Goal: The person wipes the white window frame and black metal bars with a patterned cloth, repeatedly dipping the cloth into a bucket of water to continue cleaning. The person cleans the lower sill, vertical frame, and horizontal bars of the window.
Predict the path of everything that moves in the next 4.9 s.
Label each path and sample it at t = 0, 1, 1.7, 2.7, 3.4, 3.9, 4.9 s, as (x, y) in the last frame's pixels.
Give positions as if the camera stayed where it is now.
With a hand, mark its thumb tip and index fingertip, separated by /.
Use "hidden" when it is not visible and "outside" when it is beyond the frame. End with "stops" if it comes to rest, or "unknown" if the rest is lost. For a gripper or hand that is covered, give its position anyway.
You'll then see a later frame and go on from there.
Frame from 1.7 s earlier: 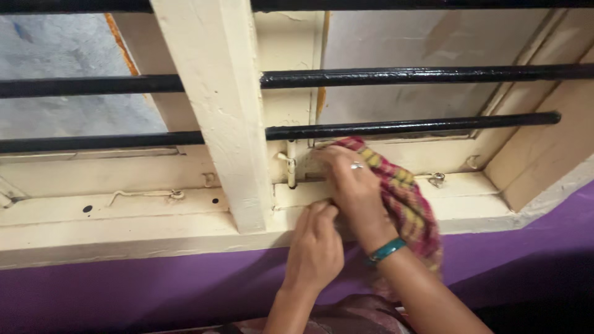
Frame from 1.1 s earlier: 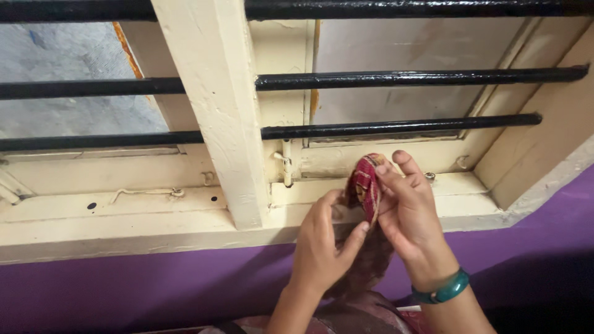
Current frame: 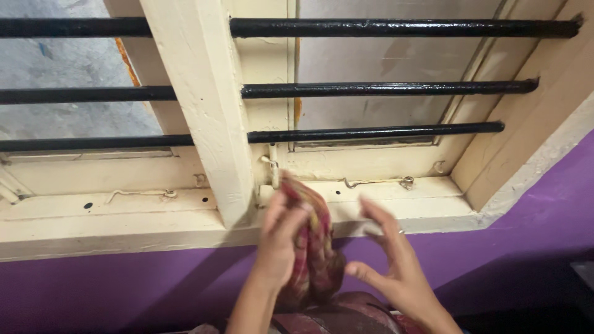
red and yellow plaid cloth: (312, 239) (325, 172) (308, 180) (337, 248) (360, 212) (399, 229) (391, 208)
left hand: (304, 212)/(306, 192) (282, 192)/(280, 187) (286, 198)/(279, 185) (295, 210)/(288, 190) (290, 213)/(278, 188) stops
right hand: (347, 268)/(365, 202) (326, 173)/(327, 151) (316, 177)/(312, 137) (347, 173)/(344, 150) (316, 175)/(312, 159) (418, 169)/(414, 156) (399, 227)/(389, 211)

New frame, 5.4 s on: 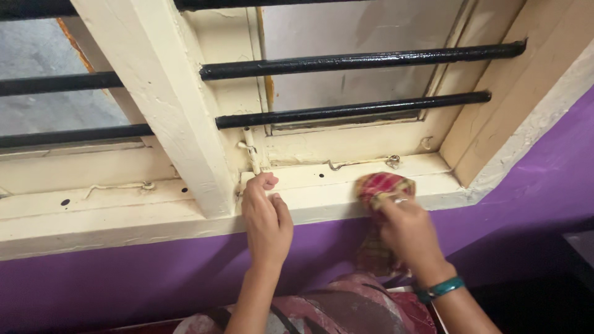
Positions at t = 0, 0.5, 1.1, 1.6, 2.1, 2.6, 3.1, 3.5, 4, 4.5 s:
red and yellow plaid cloth: (381, 197) (386, 197) (389, 204) (393, 206) (374, 213) (308, 218) (291, 183) outside outside outside
left hand: (276, 197)/(271, 176) (277, 197)/(271, 178) (278, 197)/(273, 177) (274, 195)/(268, 178) (260, 181)/(253, 176) (243, 189)/(239, 187) (98, 86)/(92, 78) unknown
right hand: (391, 215)/(380, 202) (388, 213)/(384, 206) (397, 230)/(386, 210) (404, 226)/(392, 198) (323, 224)/(307, 191) (289, 222)/(283, 193) (322, 169)/(295, 108) unknown

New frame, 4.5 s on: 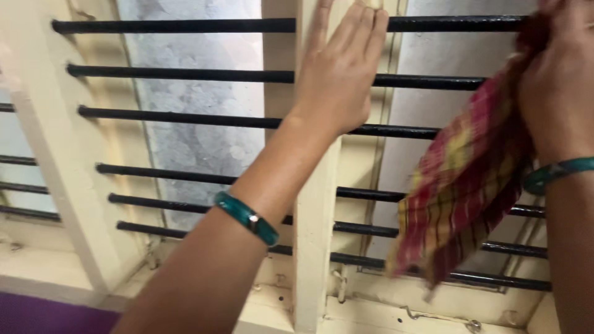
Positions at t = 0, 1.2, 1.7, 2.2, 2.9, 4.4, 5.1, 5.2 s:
red and yellow plaid cloth: (469, 172) (514, 182) (499, 138) (522, 192) (517, 217) (393, 249) (379, 240) (407, 258)
right hand: (531, 43)/(528, 34) (485, 141)/(475, 124) (459, 123)/(444, 101) (523, 119)/(511, 85) (549, 135)/(566, 109) (417, 183)/(432, 168) (379, 192)/(394, 191) (363, 193)/(362, 185)

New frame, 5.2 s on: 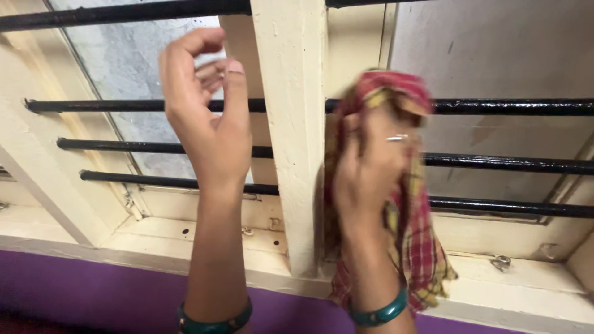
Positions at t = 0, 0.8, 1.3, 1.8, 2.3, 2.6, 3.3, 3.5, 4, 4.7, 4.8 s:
red and yellow plaid cloth: (408, 190) (350, 239) (337, 240) (325, 250) (333, 214) (313, 188) (403, 246) (384, 249) (478, 266) (523, 273) (528, 277)
left hand: (232, 67)/(221, 44) (240, 99)/(240, 67) (244, 115)/(242, 65) (233, 119)/(231, 66) (204, 136)/(228, 99) (213, 138)/(238, 102) (229, 146)/(247, 137) (237, 145)/(263, 151) (349, 188)/(368, 189) (381, 148)/(438, 161) (400, 164)/(465, 178)
right hand: (355, 114)/(355, 104) (283, 156)/(299, 173) (259, 185)/(297, 165) (250, 200)/(293, 174) (295, 235)/(286, 215) (292, 211)/(299, 185) (359, 284)/(367, 254) (318, 283)/(334, 247) (392, 280)/(410, 249) (465, 300)/(479, 277) (466, 306)/(483, 281)

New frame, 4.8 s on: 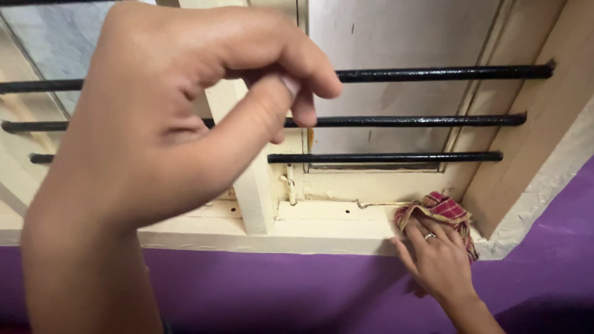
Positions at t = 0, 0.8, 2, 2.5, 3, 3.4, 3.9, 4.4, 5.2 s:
red and yellow plaid cloth: (440, 213) (514, 189) (429, 224) (435, 198) (407, 275) (507, 280) (341, 218) (368, 205) (297, 217)
left hand: (272, 77)/(313, 87) (405, 232)/(416, 225) (405, 237)/(408, 218) (406, 238)/(395, 234) (388, 259)/(388, 266) (403, 266)/(402, 259) (287, 225)/(274, 212) (266, 196)/(242, 175) (243, 225)/(246, 221)
right hand: (396, 242)/(409, 221) (516, 158)/(539, 133) (399, 162)/(397, 144) (405, 193)/(423, 176) (430, 269)/(411, 254) (568, 265)/(543, 243) (322, 243)/(328, 216) (347, 231)/(352, 212) (300, 238)/(290, 224)

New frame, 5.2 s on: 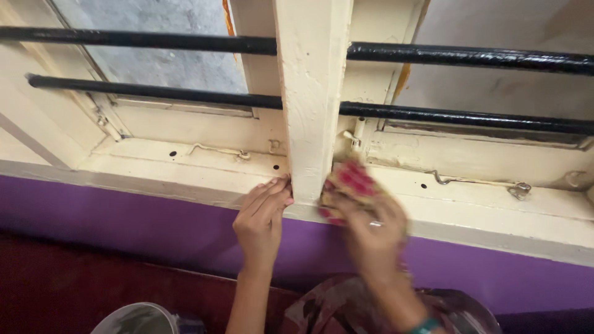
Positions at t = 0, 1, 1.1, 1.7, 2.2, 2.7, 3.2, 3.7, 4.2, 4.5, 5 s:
red and yellow plaid cloth: (353, 190) (352, 199) (403, 208) (394, 209) (485, 220) (520, 230) (396, 205) (423, 200) (504, 225) (366, 199) (353, 255)
left hand: (283, 195)/(287, 192) (290, 205)/(284, 193) (287, 206)/(282, 194) (338, 222)/(323, 200) (369, 221)/(372, 208) (362, 216)/(366, 208) (360, 218)/(362, 208) (359, 212)/(366, 208) (317, 263)/(314, 248) (329, 283)/(306, 254) (309, 302)/(310, 300)
right hand: (352, 216)/(344, 199) (353, 226)/(355, 209) (396, 230)/(406, 223) (369, 232)/(383, 210) (437, 225)/(459, 208) (497, 241)/(516, 240) (401, 230)/(402, 214) (396, 225)/(406, 204) (490, 244)/(506, 239) (350, 224)/(354, 212) (375, 229)/(366, 218)

